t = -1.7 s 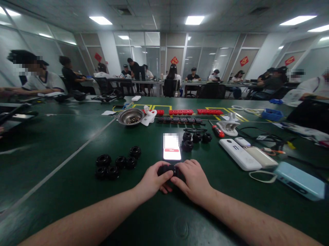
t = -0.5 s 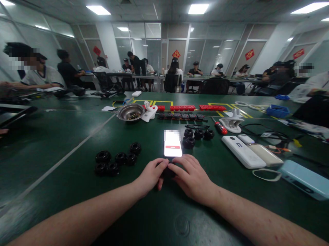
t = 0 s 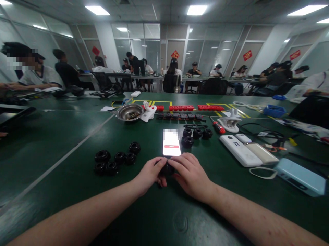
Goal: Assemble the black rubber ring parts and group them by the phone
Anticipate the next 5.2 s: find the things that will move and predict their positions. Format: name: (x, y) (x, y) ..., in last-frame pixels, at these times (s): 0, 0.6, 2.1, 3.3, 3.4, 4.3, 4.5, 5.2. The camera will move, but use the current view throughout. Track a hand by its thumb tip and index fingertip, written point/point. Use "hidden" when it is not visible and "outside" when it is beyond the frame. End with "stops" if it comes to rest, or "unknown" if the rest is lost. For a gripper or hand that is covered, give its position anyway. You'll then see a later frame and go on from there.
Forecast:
left hand: (167, 158)/(169, 162) (167, 158)/(168, 162) (170, 160)/(170, 163) (171, 165)/(170, 165) (170, 162)/(170, 164) (169, 162)/(169, 164) (168, 158)/(167, 160) (168, 159)/(168, 165)
right hand: (174, 174)/(168, 162) (172, 175)/(168, 159) (171, 174)/(172, 166) (171, 172)/(179, 174) (169, 177)/(175, 171) (170, 177)/(174, 164) (172, 175)/(170, 165) (168, 181)/(171, 166)

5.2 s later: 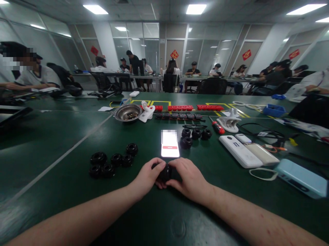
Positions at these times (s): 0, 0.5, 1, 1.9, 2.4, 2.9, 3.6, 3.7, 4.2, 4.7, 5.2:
right hand: (165, 183)/(168, 168) (166, 180)/(173, 176) (168, 177)/(174, 175) (167, 180)/(169, 166) (168, 178)/(168, 163) (170, 176)/(166, 163) (170, 176)/(168, 161) (169, 175)/(170, 162) (167, 180)/(169, 167) (169, 178)/(169, 163) (169, 178)/(169, 164)

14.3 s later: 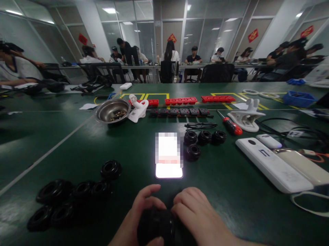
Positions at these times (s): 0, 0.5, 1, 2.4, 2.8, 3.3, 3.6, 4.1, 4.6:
left hand: (161, 235)/(160, 189) (163, 241)/(161, 190) (163, 242)/(164, 204) (163, 236)/(163, 200) (164, 239)/(162, 198) (157, 243)/(161, 193) (159, 237)/(161, 196) (157, 221)/(160, 195) (158, 229)/(159, 191)
right hand: outside/(174, 222) outside/(175, 221) outside/(172, 219) outside/(172, 221) outside/(172, 217) outside/(172, 217) outside/(174, 218) (170, 245)/(171, 212) outside/(169, 213)

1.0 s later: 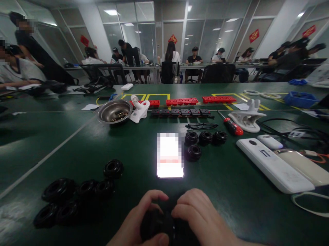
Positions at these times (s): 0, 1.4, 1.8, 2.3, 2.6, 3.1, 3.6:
left hand: (165, 238)/(166, 202) (165, 233)/(164, 199) (165, 236)/(163, 197) (159, 239)/(162, 192) (161, 233)/(162, 195) (159, 219)/(161, 194) (160, 226)/(160, 190)
right hand: outside/(173, 217) outside/(174, 219) (177, 245)/(174, 215) outside/(173, 215) outside/(175, 216) (172, 242)/(172, 210) (171, 245)/(171, 212)

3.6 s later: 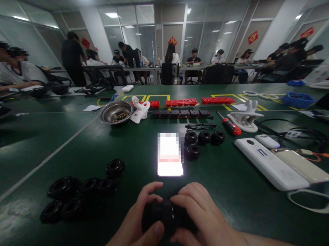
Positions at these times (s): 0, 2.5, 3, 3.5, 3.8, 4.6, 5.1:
black ring assembly: (164, 217) hidden hidden (163, 228) (165, 219) (172, 220) (168, 226)
right hand: (171, 237)/(171, 207) (169, 128)/(166, 125) (180, 179)/(170, 176) unknown

